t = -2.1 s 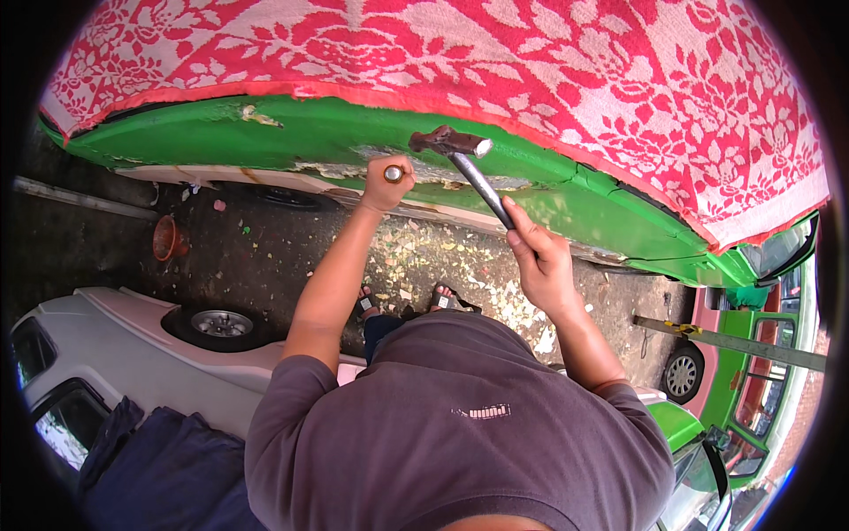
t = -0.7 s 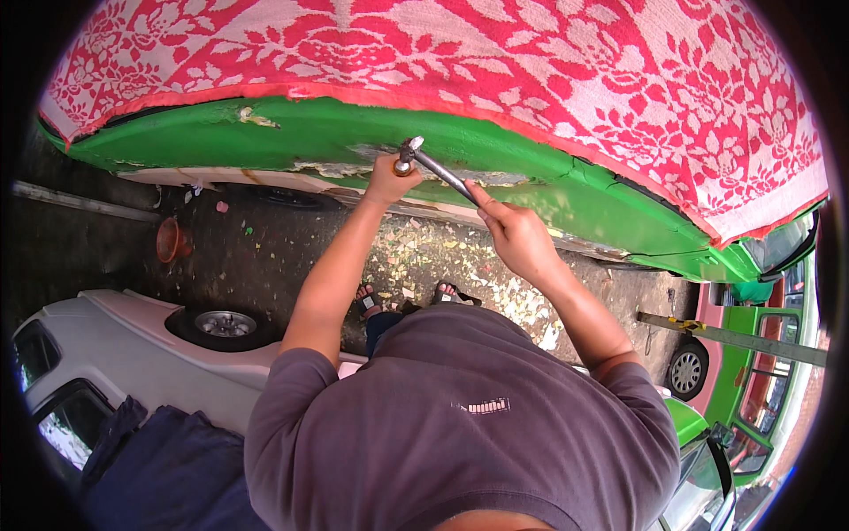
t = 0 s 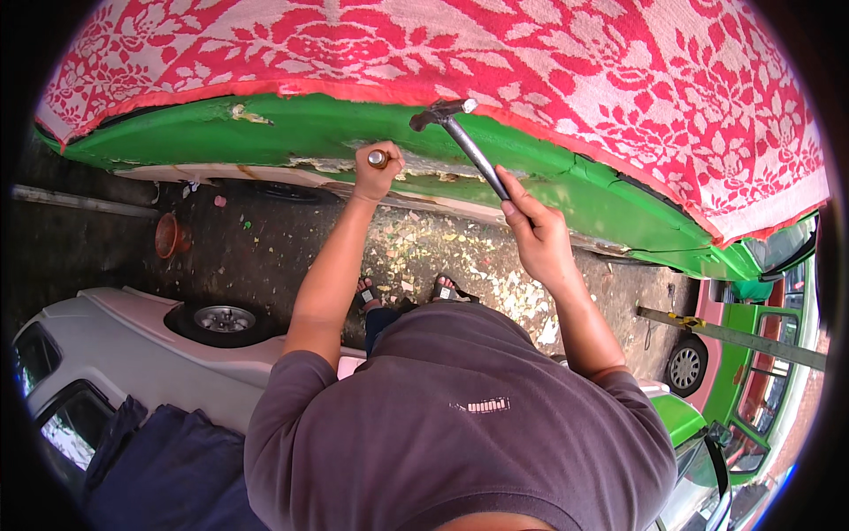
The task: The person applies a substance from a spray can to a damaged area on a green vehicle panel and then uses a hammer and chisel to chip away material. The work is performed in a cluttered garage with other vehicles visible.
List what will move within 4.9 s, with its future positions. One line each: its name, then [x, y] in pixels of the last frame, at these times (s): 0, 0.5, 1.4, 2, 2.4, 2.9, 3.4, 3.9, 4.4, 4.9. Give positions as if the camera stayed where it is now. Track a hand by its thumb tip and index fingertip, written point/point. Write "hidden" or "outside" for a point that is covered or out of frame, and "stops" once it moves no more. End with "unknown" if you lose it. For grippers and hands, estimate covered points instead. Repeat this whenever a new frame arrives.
metal hammer: [466, 143] [442, 154] [446, 170] [443, 155] [454, 131] [448, 152] [432, 150] [480, 144] [468, 148] [420, 160]
chisel with amber handle: [378, 159] [398, 161] [403, 156] [404, 152] [399, 153] [391, 164] [394, 158] [353, 193] [288, 175] [298, 175]
left hand: [400, 163]/[393, 165] [418, 163]/[407, 169] [421, 157]/[410, 164] [421, 157]/[412, 165] [421, 153]/[410, 160] [412, 154]/[401, 164] [415, 159]/[405, 165] [377, 186]/[371, 194] [313, 163]/[308, 171] [319, 171]/[315, 176]
right hand: [505, 207]/[499, 169] [486, 216]/[471, 177] [491, 214]/[481, 177] [489, 209]/[478, 172] [495, 196]/[488, 153] [493, 201]/[482, 162] [483, 208]/[470, 169] [515, 208]/[511, 171] [501, 212]/[497, 178] [443, 221]/[449, 189]

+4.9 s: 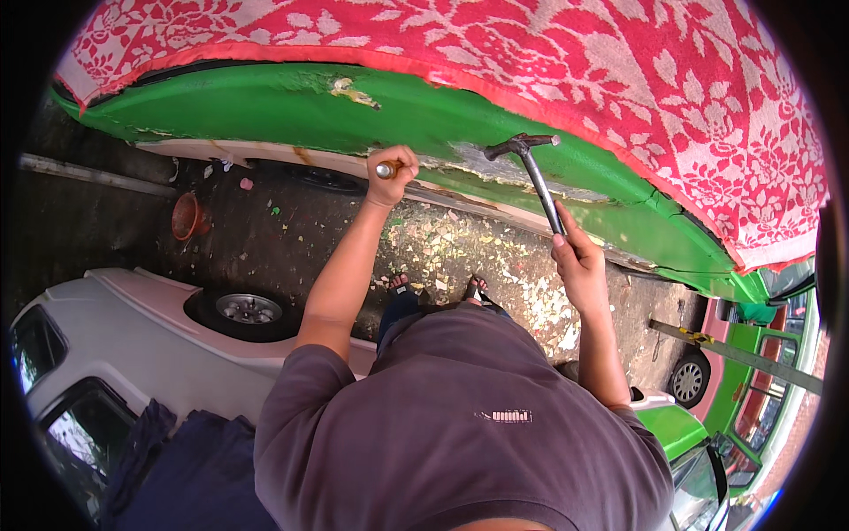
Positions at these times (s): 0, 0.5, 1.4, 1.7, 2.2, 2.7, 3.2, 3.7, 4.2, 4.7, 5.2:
metal hammer: [535, 177] [529, 207] [504, 258] [504, 240] [518, 231] [531, 218] [548, 202] [555, 188] [549, 186] [549, 199] [539, 217]
chisel with amber handle: [389, 169] [440, 219] [463, 216] [457, 197] [476, 199] [477, 181] [474, 171] [460, 176] [473, 204] [483, 194] [478, 190]
left hand: [415, 168]/[408, 172] [455, 231]/[447, 224] [470, 216]/[465, 212] [473, 197]/[460, 195] [482, 206]/[476, 199] [487, 187]/[475, 180] [486, 175]/[472, 169] [472, 179]/[459, 177] [485, 195]/[470, 198] [491, 196]/[482, 190] [488, 186]/[475, 180]
right hand: [554, 239]/[557, 207] [532, 273]/[545, 241] [524, 295]/[523, 272] [524, 282]/[523, 259] [534, 278]/[535, 254] [540, 264]/[545, 238] [543, 250]/[548, 222] [550, 245]/[560, 214] [551, 244]/[561, 213] [555, 257]/[564, 226] [548, 270]/[554, 241]

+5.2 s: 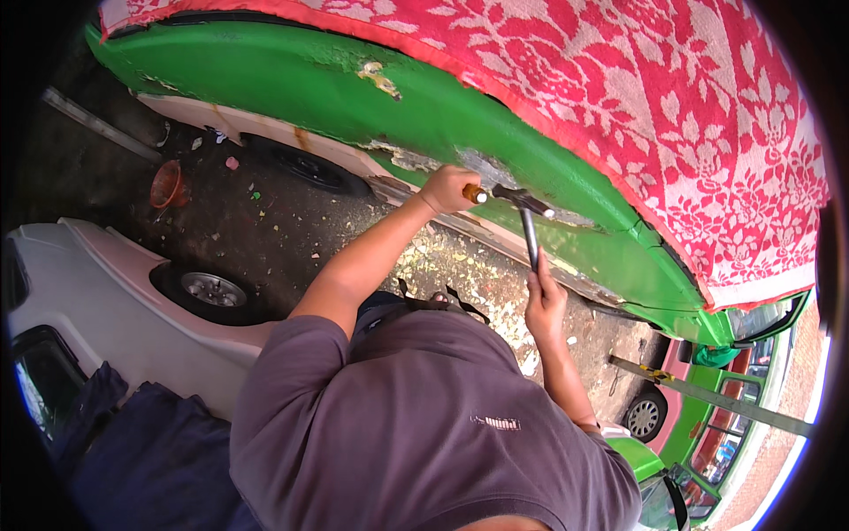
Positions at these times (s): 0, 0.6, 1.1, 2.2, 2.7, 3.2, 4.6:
metal hammer: [528, 224] [573, 214] [530, 231] [524, 248] [539, 246] [550, 241] [531, 208]
chisel with amber handle: [471, 192] [482, 207] [484, 198] [469, 204] [481, 206] [477, 197] [470, 177]
left hand: [481, 190]/[470, 183] [488, 211]/[484, 203] [488, 201]/[485, 193] [476, 207]/[468, 200] [484, 210]/[482, 202] [480, 198]/[477, 194] [477, 179]/[467, 174]
right hand: [531, 276]/[540, 249] [559, 269]/[575, 244] [533, 283]/[545, 255] [533, 288]/[539, 265] [538, 285]/[544, 260] [542, 283]/[554, 259] [537, 258]/[545, 229]

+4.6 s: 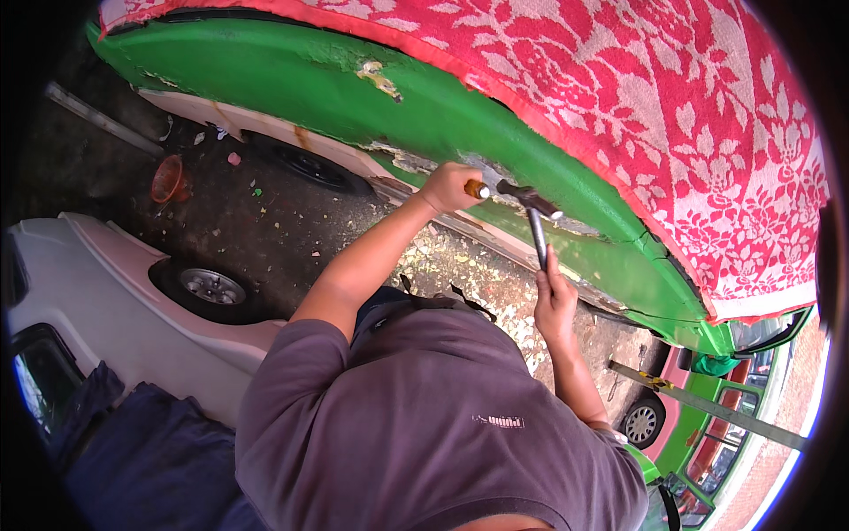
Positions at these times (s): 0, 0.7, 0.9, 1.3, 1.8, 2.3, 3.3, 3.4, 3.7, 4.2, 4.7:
metal hammer: [535, 223] [558, 206] [557, 210] [551, 213] [555, 218] [545, 222] [495, 237] [494, 234] [491, 221] [519, 209] [512, 229]
chisel with amber handle: [474, 189] [476, 196] [475, 212] [469, 211] [468, 210] [460, 208] [450, 199] [450, 197] [446, 194] [451, 204] [454, 202]
left hand: [481, 191]/[471, 185] [482, 202]/[471, 193] [480, 218]/[472, 208] [469, 215]/[464, 206] [470, 215]/[462, 206] [462, 212]/[456, 202] [459, 205]/[448, 196] [459, 205]/[448, 197] [454, 197]/[443, 188] [454, 209]/[449, 200] [459, 207]/[452, 197]
right hand: [539, 275]/[548, 246] [550, 268]/[565, 239] [548, 271]/[563, 244] [545, 274]/[557, 247] [547, 278]/[562, 251] [540, 281]/[554, 255] [508, 284]/[514, 255] [509, 283]/[516, 255] [507, 271]/[512, 243] [522, 264]/[531, 236] [514, 276]/[520, 248]

